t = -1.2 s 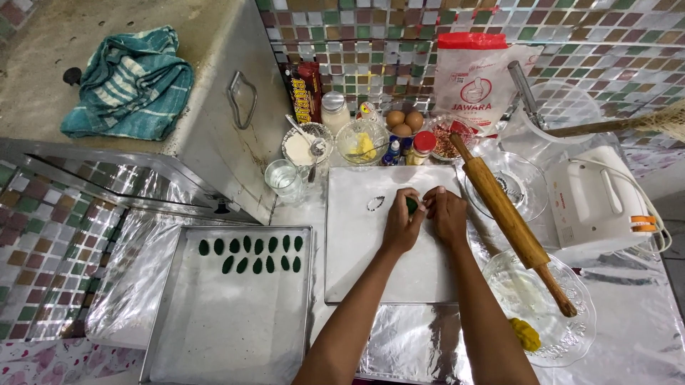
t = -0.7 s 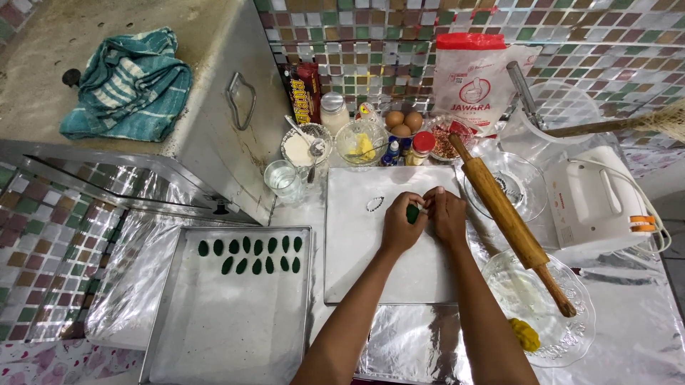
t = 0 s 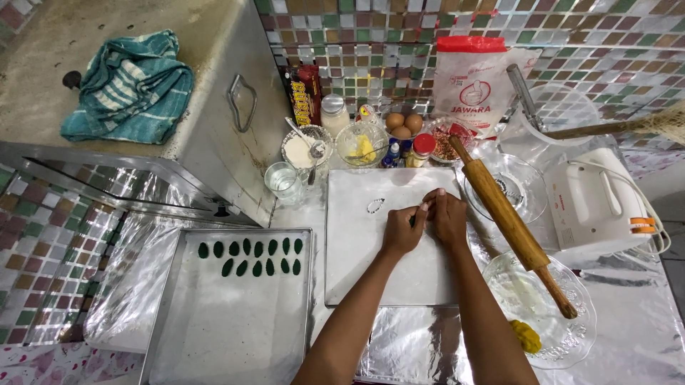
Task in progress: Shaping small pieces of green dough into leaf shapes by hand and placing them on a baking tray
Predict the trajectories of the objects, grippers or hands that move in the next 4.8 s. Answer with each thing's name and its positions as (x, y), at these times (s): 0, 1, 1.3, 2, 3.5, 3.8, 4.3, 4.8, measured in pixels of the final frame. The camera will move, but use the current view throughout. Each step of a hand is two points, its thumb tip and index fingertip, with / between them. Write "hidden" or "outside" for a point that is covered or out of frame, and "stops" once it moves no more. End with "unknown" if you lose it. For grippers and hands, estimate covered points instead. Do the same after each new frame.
small lump of green dough: (412, 219) (410, 214) (407, 208) (414, 200) (410, 212) (402, 209) stops
left hand: (427, 202)/(423, 228) (420, 199)/(419, 216) (417, 200)/(415, 197) (416, 204)/(414, 180) (420, 213)/(416, 207) (417, 198)/(419, 201) (416, 206)/(410, 194) (414, 203)/(415, 192)

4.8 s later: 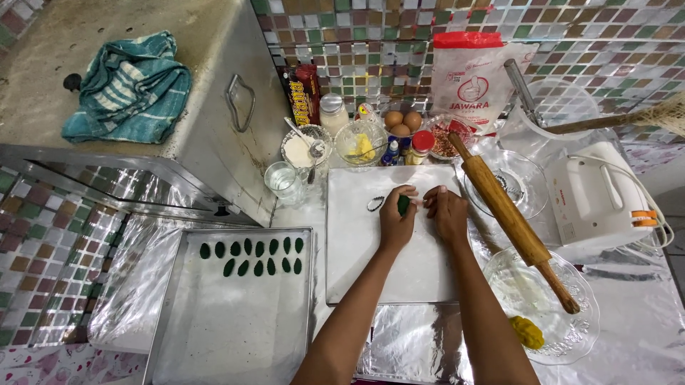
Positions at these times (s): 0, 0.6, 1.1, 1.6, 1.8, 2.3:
left hand: (414, 201)/(414, 189) (409, 197)/(414, 225) (406, 194)/(408, 186) (400, 197)/(401, 185) (402, 193)/(412, 216) (411, 199)/(408, 199)

